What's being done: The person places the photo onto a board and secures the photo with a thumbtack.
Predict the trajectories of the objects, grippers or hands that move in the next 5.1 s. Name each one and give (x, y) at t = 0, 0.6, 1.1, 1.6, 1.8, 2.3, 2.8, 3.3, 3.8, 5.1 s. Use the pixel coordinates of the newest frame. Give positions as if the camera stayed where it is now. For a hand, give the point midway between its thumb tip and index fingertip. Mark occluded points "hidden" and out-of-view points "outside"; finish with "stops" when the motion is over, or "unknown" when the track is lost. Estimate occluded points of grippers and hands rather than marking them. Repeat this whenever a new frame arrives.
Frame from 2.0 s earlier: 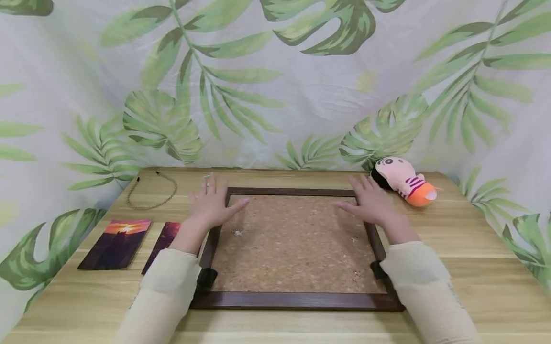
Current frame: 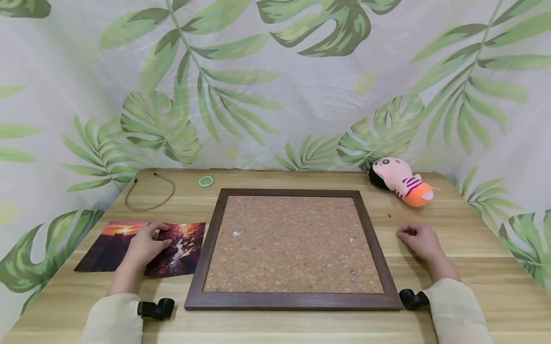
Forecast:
autumn forest stream photo: (178, 248) (172, 241) (178, 223) (219, 197) (242, 195) (288, 197) (321, 207) (334, 216) stops
white thumbtack: (398, 232) (401, 227) (403, 217) (397, 192) (386, 185) (370, 179) (364, 180) (359, 186) (355, 188) (339, 197)
left hand: (162, 234) (153, 224) (156, 205) (194, 186) (216, 185) (261, 189) (295, 198) (308, 205) (314, 208) (315, 210)
right hand: (387, 231) (389, 225) (392, 214) (384, 191) (374, 185) (358, 180) (351, 180) (347, 185) (343, 188) (329, 195)

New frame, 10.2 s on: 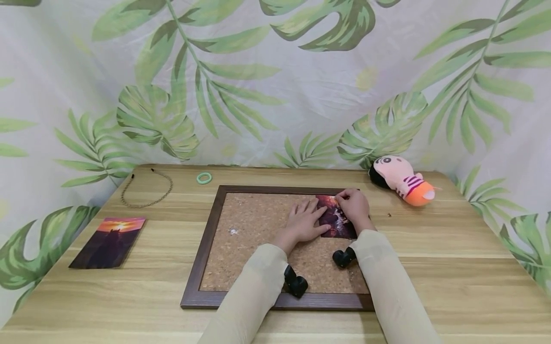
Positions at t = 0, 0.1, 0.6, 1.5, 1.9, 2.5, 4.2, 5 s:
sunset silhouette photo: (108, 243) (108, 243) (108, 243) (108, 243) (108, 243) (108, 243) (133, 227) (205, 207)
pink thumbtack: (390, 215) (390, 215) (390, 215) (390, 215) (390, 215) (390, 215) (390, 211) (355, 181)
right hand: (325, 197) (325, 198) (326, 195) (368, 184) (380, 203) (377, 211) (380, 207) (342, 181)

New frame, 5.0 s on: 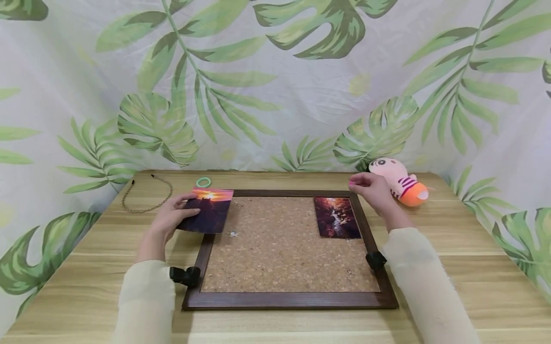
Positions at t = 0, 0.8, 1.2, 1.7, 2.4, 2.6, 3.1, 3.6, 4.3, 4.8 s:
sunset silhouette photo: (206, 210) (237, 214) (241, 215) stops
pink thumbtack: (350, 183) (303, 196) (294, 198) (291, 201) (261, 218) (258, 222) (260, 223) (262, 220) stops
left hand: (189, 201) (220, 206) (222, 207) (220, 205) (221, 205) (221, 205) (226, 209) (232, 212) stops
right hand: (338, 183) (292, 193) (284, 196) (280, 199) (252, 218) (248, 223) (249, 224) (253, 219) stops

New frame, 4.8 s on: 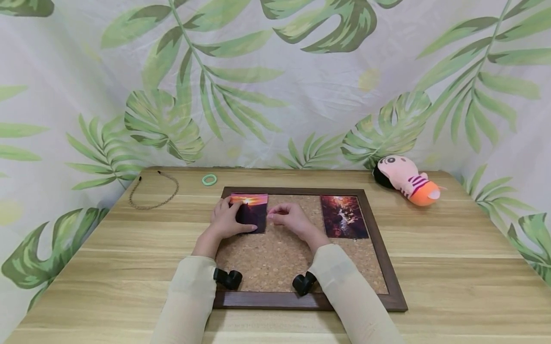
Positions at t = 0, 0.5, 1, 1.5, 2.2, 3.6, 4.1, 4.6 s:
pink thumbtack: (268, 216) (263, 205) (259, 194) (251, 194) stops
right hand: (259, 215) (254, 205) (250, 194) (242, 193) (238, 195) stops

